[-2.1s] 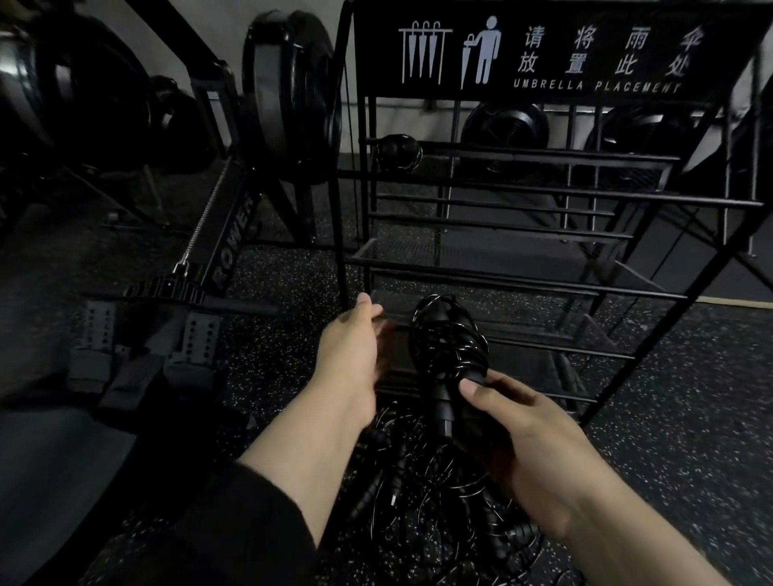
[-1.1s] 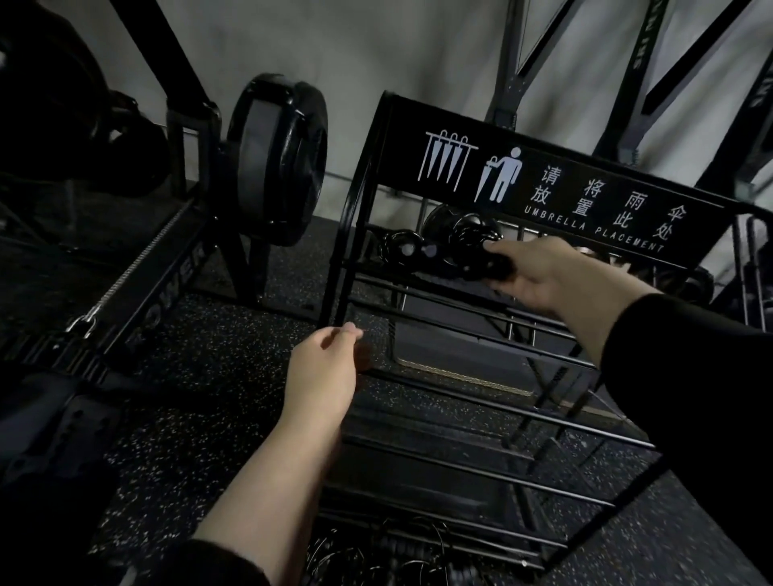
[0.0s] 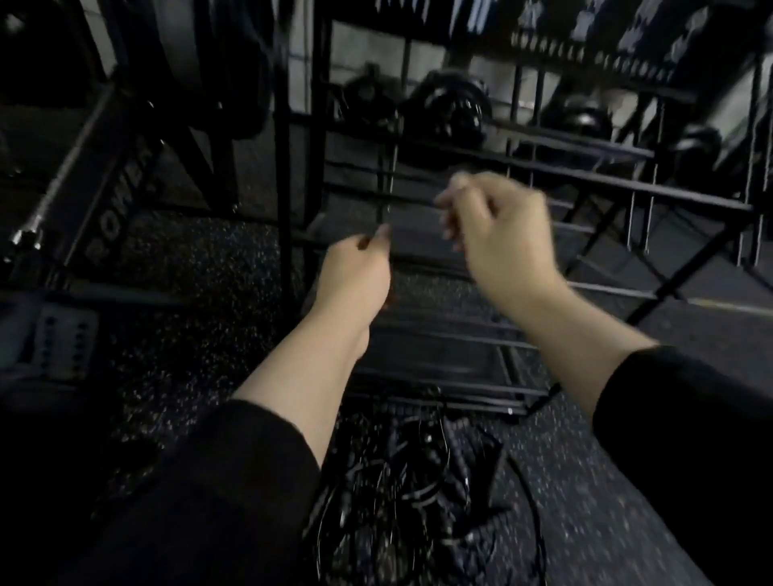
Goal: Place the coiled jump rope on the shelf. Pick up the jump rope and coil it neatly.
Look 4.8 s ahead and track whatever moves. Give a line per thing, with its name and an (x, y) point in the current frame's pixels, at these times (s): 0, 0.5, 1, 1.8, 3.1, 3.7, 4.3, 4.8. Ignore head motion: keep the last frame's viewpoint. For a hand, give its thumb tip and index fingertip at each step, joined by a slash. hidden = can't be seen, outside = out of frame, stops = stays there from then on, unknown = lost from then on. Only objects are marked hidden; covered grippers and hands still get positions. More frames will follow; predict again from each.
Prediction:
black jump rope with foam handles: hidden hidden (490, 530) (488, 388) outside (633, 511) (662, 519) (625, 501)
left hand: (381, 222)/(401, 245) (405, 439)/(395, 457) (429, 471)/(418, 482) (442, 405)/(438, 390) (505, 372)/(550, 420) (590, 416)/(559, 410) (622, 438)/(632, 501) (461, 355)/(437, 328)
right hand: (458, 179)/(439, 206) (506, 519)/(500, 528) (473, 521)/(468, 542) (477, 390)/(484, 382) (580, 567)/(571, 530) (592, 523)/(575, 511) (584, 500)/(573, 477) (572, 472)/(569, 473)

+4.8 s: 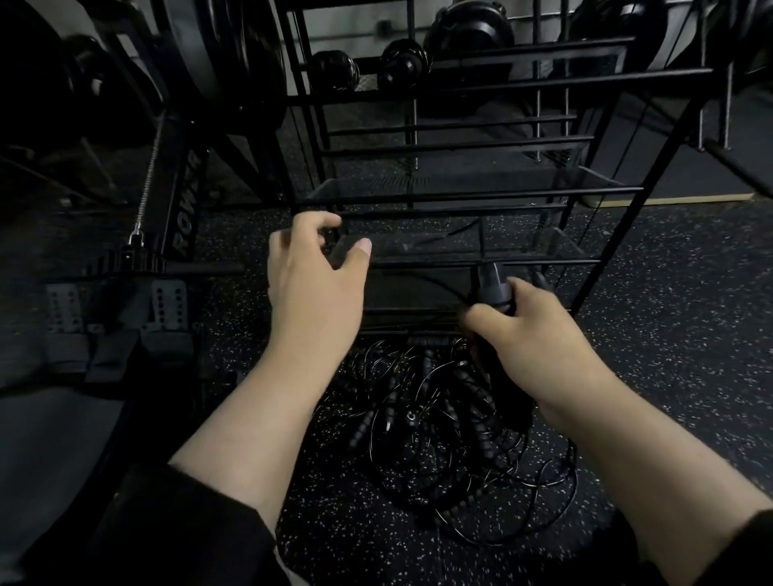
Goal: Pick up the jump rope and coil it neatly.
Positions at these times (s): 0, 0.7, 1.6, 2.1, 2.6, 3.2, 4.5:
black jump rope with foam handles: (498, 320) (507, 314) (499, 318) (459, 334) (425, 326) (434, 322) (429, 307)
left hand: (361, 234)/(350, 222) (389, 238)/(403, 267) (463, 341)/(464, 343) (394, 257)/(427, 262) (349, 249)/(378, 248) (395, 228)/(422, 255) (322, 191)/(349, 190)
right hand: (464, 309)/(468, 313) (474, 307)/(479, 308) (470, 283)/(478, 284) (464, 321)/(446, 310) (415, 324)/(402, 278) (426, 315)/(411, 287) (453, 281)/(389, 311)

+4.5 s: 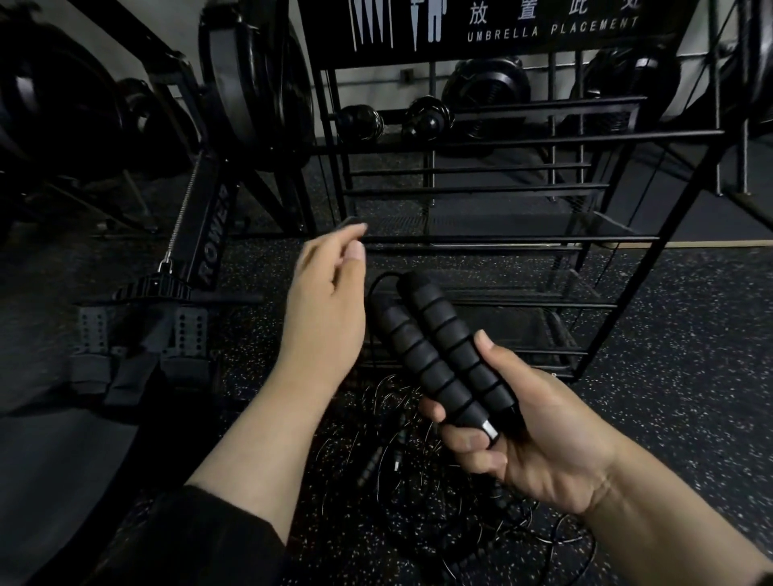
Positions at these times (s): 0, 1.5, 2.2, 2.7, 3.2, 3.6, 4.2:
black jump rope with foam handles: (444, 356) (463, 350) (428, 465) (477, 343) (487, 357) (424, 470) (472, 353)
left hand: (347, 241)/(371, 239) (429, 362)/(421, 380) (465, 386)/(440, 403) (424, 339)/(423, 374) (446, 343)/(416, 394) (449, 314)/(455, 370) (466, 358)/(461, 406)
right hand: (469, 333)/(405, 358) (454, 364)/(448, 336) (453, 498)/(419, 483) (502, 387)/(490, 359) (485, 381)/(494, 353) (449, 511)/(447, 489) (497, 390)/(469, 366)

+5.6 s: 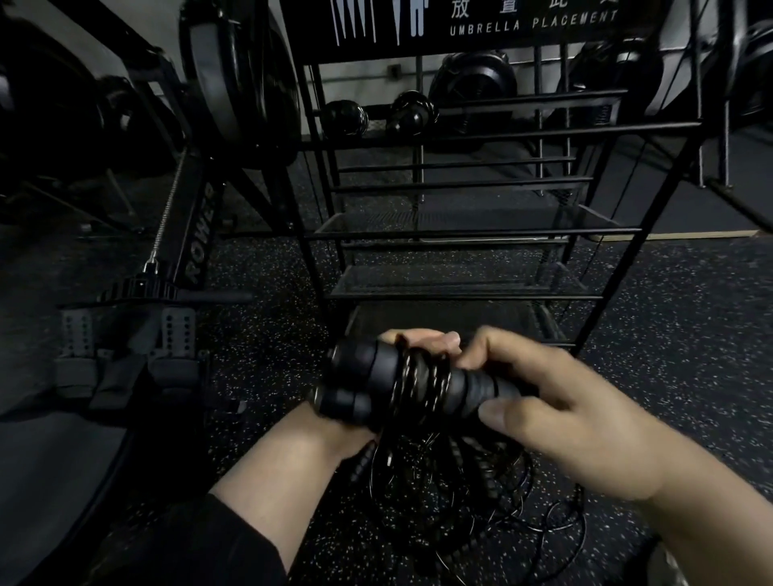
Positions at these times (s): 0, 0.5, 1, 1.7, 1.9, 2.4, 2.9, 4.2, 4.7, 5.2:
black jump rope with foam handles: (420, 389) (468, 307) (476, 366) (425, 397) (447, 327) (480, 298) (440, 413) (471, 300) (427, 405) (445, 313)
left hand: (432, 347)/(424, 385) (432, 343)/(442, 369) (459, 349)/(425, 381) (438, 322)/(450, 360) (406, 371)/(411, 394) (464, 350)/(456, 382) (463, 355)/(449, 372) (424, 332)/(438, 357) (412, 301)/(417, 330) (399, 326)/(409, 341)
right hand: (475, 411)/(465, 395) (492, 324)/(502, 325) (470, 382)/(472, 364) (488, 428)/(479, 400) (492, 363)/(494, 339) (494, 314)/(516, 315) (430, 444)/(425, 397) (482, 330)/(511, 308) (447, 434)/(451, 393) (496, 360)/(505, 328)

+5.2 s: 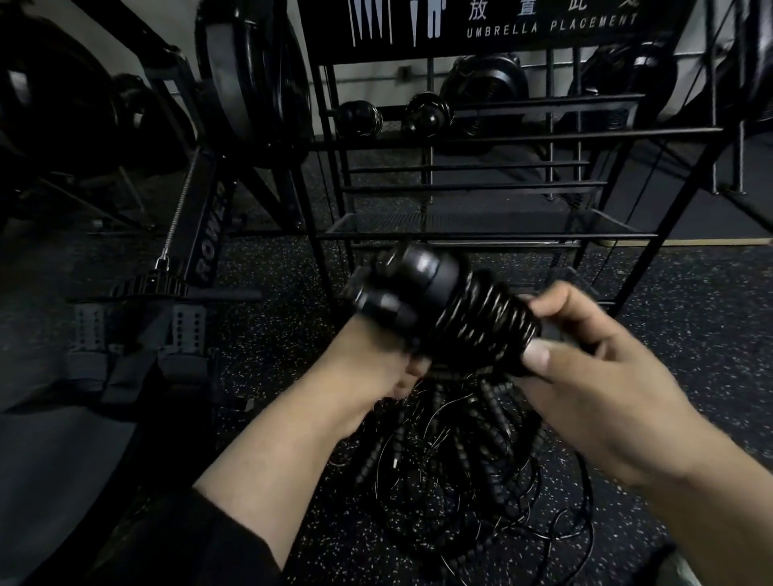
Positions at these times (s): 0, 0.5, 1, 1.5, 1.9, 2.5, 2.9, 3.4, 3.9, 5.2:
black jump rope with foam handles: (465, 317) (472, 309) (491, 318) (505, 350) (521, 312) (507, 313) (514, 309) (513, 314) (510, 325) (494, 336)
left hand: (415, 328)/(426, 343) (482, 302)/(478, 322) (514, 350)/(507, 356) (528, 392)/(533, 363) (461, 340)/(482, 350) (466, 320)/(472, 318) (481, 310)/(461, 260) (487, 312)/(483, 279) (494, 337)/(490, 312) (469, 314)/(473, 280)
right hand: (522, 365)/(529, 332) (488, 354)/(506, 324) (496, 372)/(507, 251) (517, 347)/(496, 314) (506, 308)/(526, 276) (488, 322)/(514, 277) (511, 321)/(514, 271) (515, 326)/(510, 264) (517, 339)/(501, 291) (488, 368)/(487, 295)

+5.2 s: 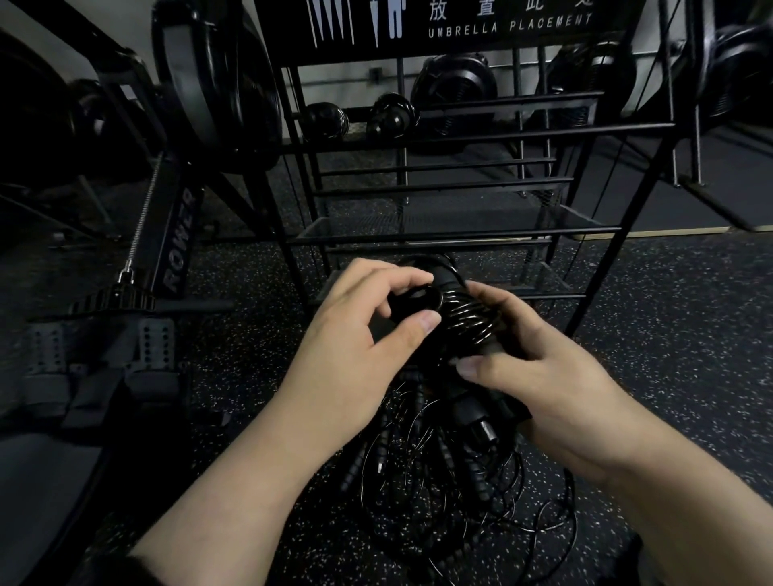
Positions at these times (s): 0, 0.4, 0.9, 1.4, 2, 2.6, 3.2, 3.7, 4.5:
black jump rope with foam handles: (459, 338) (458, 339) (460, 337) (470, 333) (456, 326) (460, 324) (470, 333) (476, 328) (483, 318)
left hand: (433, 317)/(436, 282) (434, 316)/(436, 279) (432, 313)/(435, 276) (442, 319)/(448, 288) (435, 323)/(448, 299) (440, 339)/(444, 307) (439, 334)/(440, 313) (446, 331)/(443, 322) (459, 339)/(450, 334)
right hand: (454, 371)/(451, 296) (451, 359)/(452, 278) (454, 351)/(453, 275) (457, 342)/(458, 282) (460, 349)/(467, 266) (457, 339)/(475, 269) (460, 355)/(486, 273) (467, 351)/(500, 266) (483, 342)/(508, 265)

